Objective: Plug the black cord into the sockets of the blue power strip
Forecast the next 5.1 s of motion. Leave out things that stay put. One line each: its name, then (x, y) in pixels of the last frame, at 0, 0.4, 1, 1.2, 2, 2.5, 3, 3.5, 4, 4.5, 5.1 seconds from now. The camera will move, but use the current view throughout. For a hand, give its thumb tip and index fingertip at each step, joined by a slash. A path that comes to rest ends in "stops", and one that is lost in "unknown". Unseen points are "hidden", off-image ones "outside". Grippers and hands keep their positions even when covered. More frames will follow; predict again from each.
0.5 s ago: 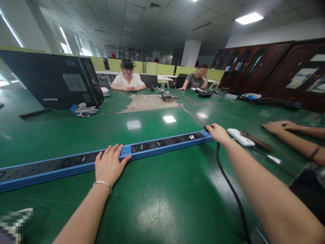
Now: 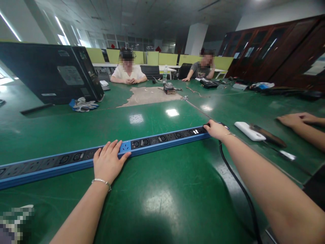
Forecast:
black power cord with plug: (229, 167) (227, 170) (237, 170) (235, 168) (229, 169) (229, 169) (227, 170) (225, 170) (222, 162) (208, 167) (208, 169)
right hand: (204, 126)/(206, 126) (205, 127)/(207, 128) (216, 123)/(216, 124) (213, 124)/(213, 125) (207, 123)/(208, 125) (207, 125)/(208, 126) (205, 127)/(207, 128) (206, 126)/(209, 127) (198, 118)/(198, 121) (183, 125)/(186, 127) (183, 128)/(186, 129)

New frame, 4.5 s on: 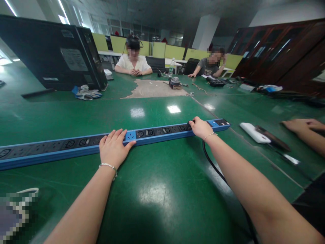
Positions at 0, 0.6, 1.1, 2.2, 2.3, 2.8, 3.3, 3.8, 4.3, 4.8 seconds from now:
black power cord with plug: (212, 165) (211, 166) (212, 166) (179, 168) (179, 169) (176, 171) (178, 161) (149, 170) (147, 172) (142, 173)
left hand: (133, 140)/(126, 131) (133, 140)/(126, 131) (133, 140)/(127, 131) (134, 140)/(127, 131) (134, 140)/(127, 131) (134, 140)/(123, 127) (134, 141)/(122, 127) (133, 141)/(122, 128) (133, 141)/(120, 127) (128, 138)/(123, 128)
right hand: (190, 121)/(192, 123) (189, 124)/(191, 125) (193, 118)/(194, 119) (160, 124)/(160, 125) (159, 125)/(160, 126) (158, 127)/(159, 127) (161, 110)/(163, 111) (131, 128)/(132, 129) stops

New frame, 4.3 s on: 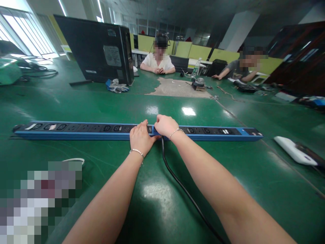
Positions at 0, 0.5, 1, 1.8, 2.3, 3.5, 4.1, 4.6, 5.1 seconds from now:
black power cord with plug: (168, 167) (163, 167) (161, 167) (121, 169) (122, 171) (151, 169) (153, 169) (152, 167) (165, 165)
left hand: (157, 135)/(147, 121) (154, 132)/(150, 121) (156, 131)/(162, 125) (125, 125)/(123, 116) (128, 130)/(130, 122) (157, 129)/(157, 122) (159, 132)/(160, 125) (151, 134)/(151, 124) (157, 136)/(153, 126)
right hand: (157, 124)/(156, 124) (157, 122)/(157, 126) (172, 133)/(170, 127) (172, 133)/(170, 127) (172, 133)/(170, 127) (172, 133)/(170, 126) (168, 135)/(166, 126) (155, 133)/(151, 125) (167, 123)/(163, 115)

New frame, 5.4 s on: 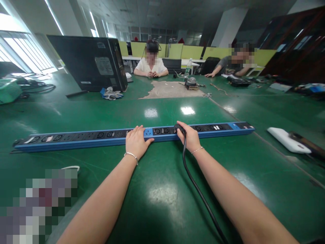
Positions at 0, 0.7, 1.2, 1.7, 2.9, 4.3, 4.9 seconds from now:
black power cord with plug: (185, 166) (180, 167) (205, 164) (218, 163) (244, 168) (257, 168) (250, 170)
right hand: (178, 130)/(176, 122) (174, 132)/(171, 125) (198, 123)/(198, 117) (207, 129)/(205, 123) (234, 124)/(231, 120) (250, 122)/(246, 118) (238, 126)/(236, 122)

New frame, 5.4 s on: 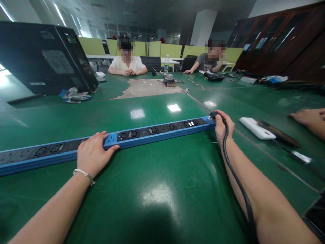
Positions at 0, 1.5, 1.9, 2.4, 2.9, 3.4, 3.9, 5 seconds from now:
black power cord with plug: (229, 163) (218, 163) (197, 163) (194, 166) (168, 169) (152, 174) (149, 173) (149, 172)
left hand: (116, 144)/(108, 134) (116, 144)/(109, 133) (117, 144)/(109, 134) (117, 144)/(109, 134) (117, 145)/(109, 135) (118, 145)/(110, 135) (118, 145)/(110, 135) (143, 130)/(146, 122)
right hand: (217, 116)/(213, 112) (204, 116)/(201, 111) (182, 123)/(179, 119) (184, 123)/(181, 118) (148, 125)/(145, 122) (142, 131)/(139, 126) (142, 133)/(140, 126) (152, 142)/(148, 128)

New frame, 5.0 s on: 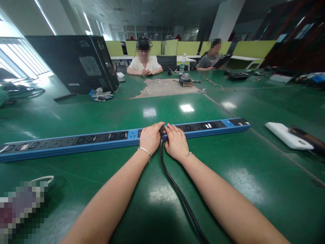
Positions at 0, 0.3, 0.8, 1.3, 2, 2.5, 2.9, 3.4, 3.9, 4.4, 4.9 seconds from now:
black power cord with plug: (165, 168) (141, 167) (128, 172) (130, 175) (101, 179) (101, 181) (104, 177) (127, 176) (128, 172) (151, 172) (157, 172)
left hand: (160, 129)/(163, 122) (139, 125)/(138, 117) (133, 134)/(134, 127) (135, 136)/(136, 130) (100, 137)/(101, 130) (102, 140)/(103, 133) (113, 131)/(113, 123) (135, 136)/(135, 130) (137, 128)/(136, 121) (162, 130)/(163, 124) (164, 131)/(164, 126)
right hand: (168, 140)/(165, 127) (167, 140)/(165, 127) (168, 140)/(165, 127) (167, 140)/(165, 128) (167, 140)/(165, 128) (167, 139)/(165, 128) (168, 139)/(165, 128) (168, 139)/(165, 128) (179, 135)/(178, 124) stops

